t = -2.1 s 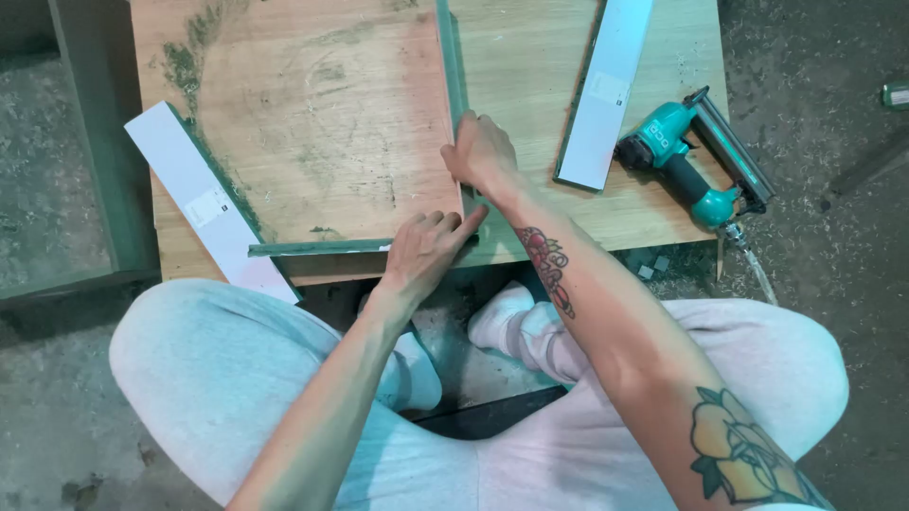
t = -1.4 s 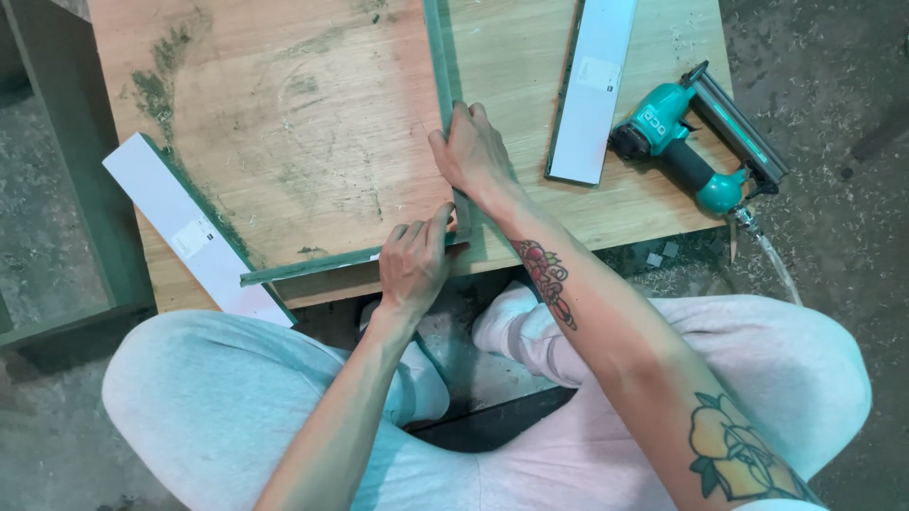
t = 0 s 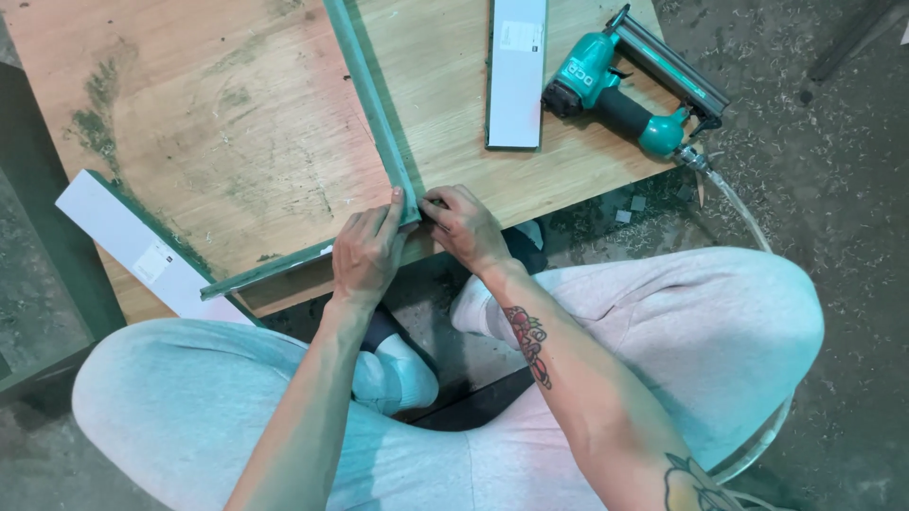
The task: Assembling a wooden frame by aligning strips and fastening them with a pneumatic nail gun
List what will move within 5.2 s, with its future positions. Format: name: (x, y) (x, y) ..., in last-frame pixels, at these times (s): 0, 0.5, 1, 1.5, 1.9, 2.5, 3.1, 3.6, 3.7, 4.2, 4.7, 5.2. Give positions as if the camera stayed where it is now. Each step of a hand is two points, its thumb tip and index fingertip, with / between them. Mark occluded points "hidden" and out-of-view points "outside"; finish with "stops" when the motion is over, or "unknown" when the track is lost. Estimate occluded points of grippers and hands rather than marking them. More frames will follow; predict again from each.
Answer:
right hand: (430, 222)/(420, 205) (428, 223)/(427, 215) (432, 225)/(436, 225) (431, 229)/(438, 227) (432, 229)/(441, 231) (424, 227)/(430, 216) (414, 224)/(413, 210) (419, 223)/(415, 216) (421, 221)/(416, 215) (423, 228)/(430, 223) (427, 228)/(432, 228) (427, 224)/(419, 210)

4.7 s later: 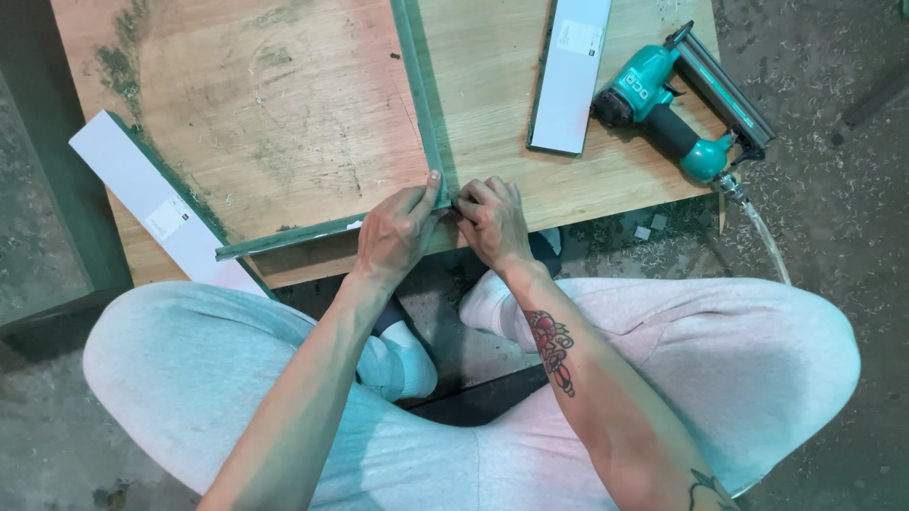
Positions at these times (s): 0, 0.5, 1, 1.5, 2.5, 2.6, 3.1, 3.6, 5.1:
right hand: (453, 215)/(459, 215) (458, 211)/(452, 196) (455, 207)/(449, 196) (454, 206)/(448, 197) (451, 205)/(452, 194) (451, 205)/(451, 195) (452, 203)/(452, 194) (455, 219)/(455, 201) (441, 205)/(446, 190)

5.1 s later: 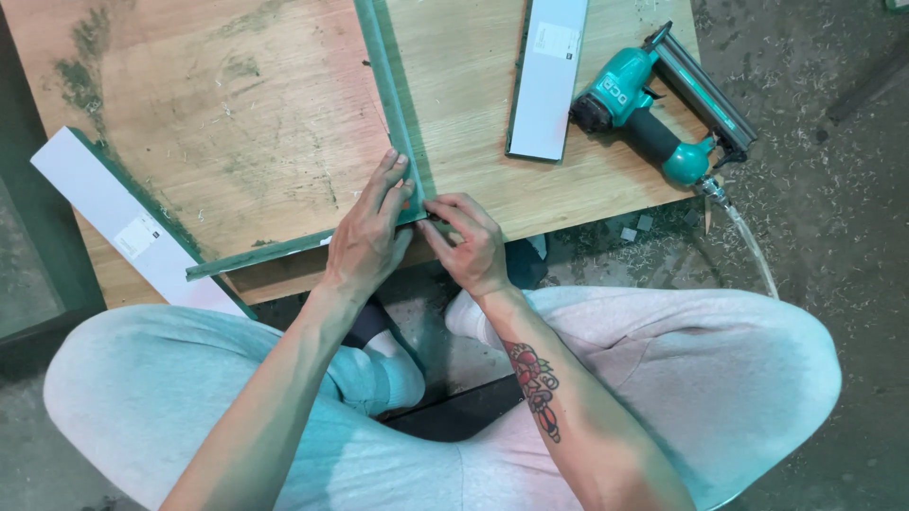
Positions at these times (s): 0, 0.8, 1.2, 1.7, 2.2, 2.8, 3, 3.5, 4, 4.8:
teal pneumatic nail gun: (663, 111) (663, 111) (663, 111) (663, 111) (656, 105) (586, 178) (517, 261) (496, 270) (497, 269) (502, 265)
right hand: (418, 220)/(422, 205) (419, 221)/(423, 206) (419, 222)/(426, 209) (440, 205)/(447, 200) (624, 149)/(667, 87) (591, 249)/(571, 162) (534, 306)/(495, 252) (517, 311)/(469, 253) (510, 297)/(468, 251) (517, 297)/(475, 248)

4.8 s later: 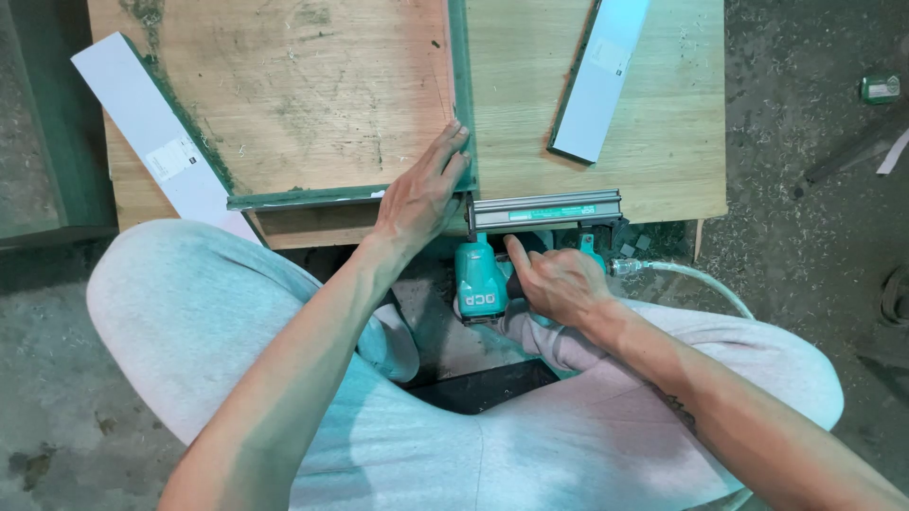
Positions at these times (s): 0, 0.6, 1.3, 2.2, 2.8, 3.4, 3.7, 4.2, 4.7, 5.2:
teal pneumatic nail gun: (533, 250) (529, 254) (689, 187) (693, 167) stops
right hand: (536, 284)/(509, 230) (532, 282)/(515, 250) (673, 234)/(669, 167) (504, 205)/(512, 156) (457, 207)/(468, 202) (459, 203)/(467, 202) (456, 206)/(470, 191) (460, 202)/(466, 197) (464, 202)/(469, 192) (588, 140)/(595, 126)

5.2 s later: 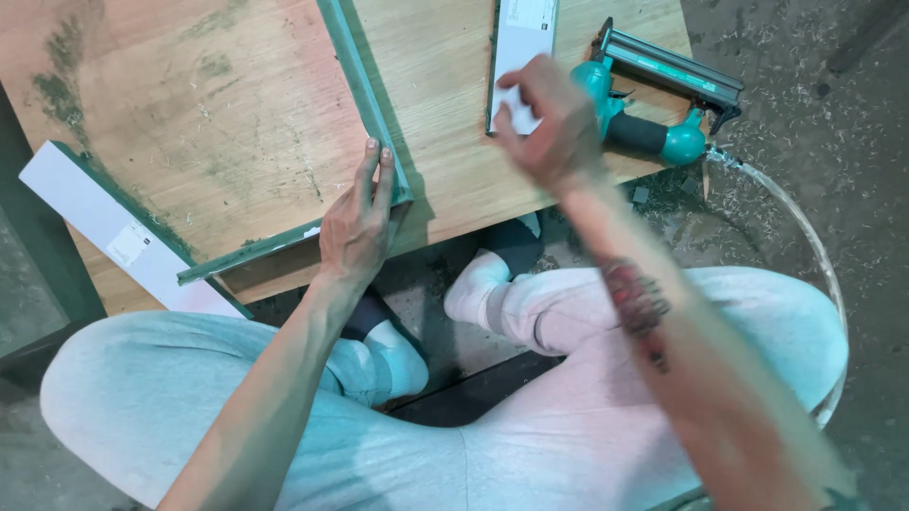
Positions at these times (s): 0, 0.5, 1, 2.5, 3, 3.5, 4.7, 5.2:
teal pneumatic nail gun: (646, 102) (634, 105) (639, 123) (484, 233) (527, 200) (539, 148) stops
short green-edged wooden strip: (291, 238) (295, 242) (300, 240) (307, 240) (310, 237) (307, 231) (295, 237) (295, 239)
left hand: (386, 197)/(386, 151) (394, 200)/(386, 156) (399, 203)/(381, 152) (400, 203)/(390, 157) (413, 198)/(392, 155) (407, 193)/(392, 149) (396, 200)/(384, 151) (397, 200)/(384, 153)
right hand: (506, 103)/(504, 87) (613, 161)/(628, 85) (613, 165)/(615, 115) (480, 261)/(470, 254) (524, 251)/(493, 192) (423, 235)/(414, 193) stops

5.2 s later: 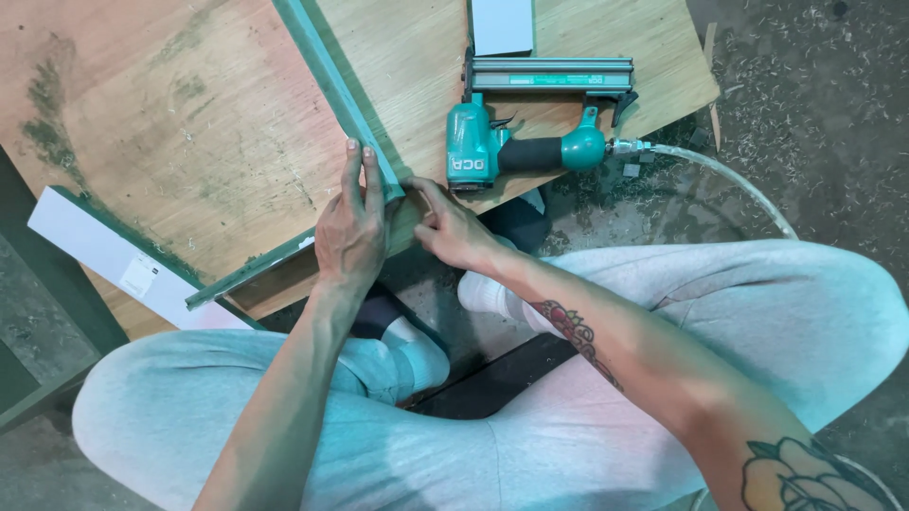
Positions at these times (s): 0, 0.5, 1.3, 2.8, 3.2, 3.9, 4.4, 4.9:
right hand: (420, 232)/(409, 185) (409, 225)/(413, 190) (414, 225)/(407, 191) (418, 228)/(404, 190) (416, 230)/(403, 185) (416, 234)/(405, 195) (408, 236)/(406, 183) (539, 166)/(515, 86)

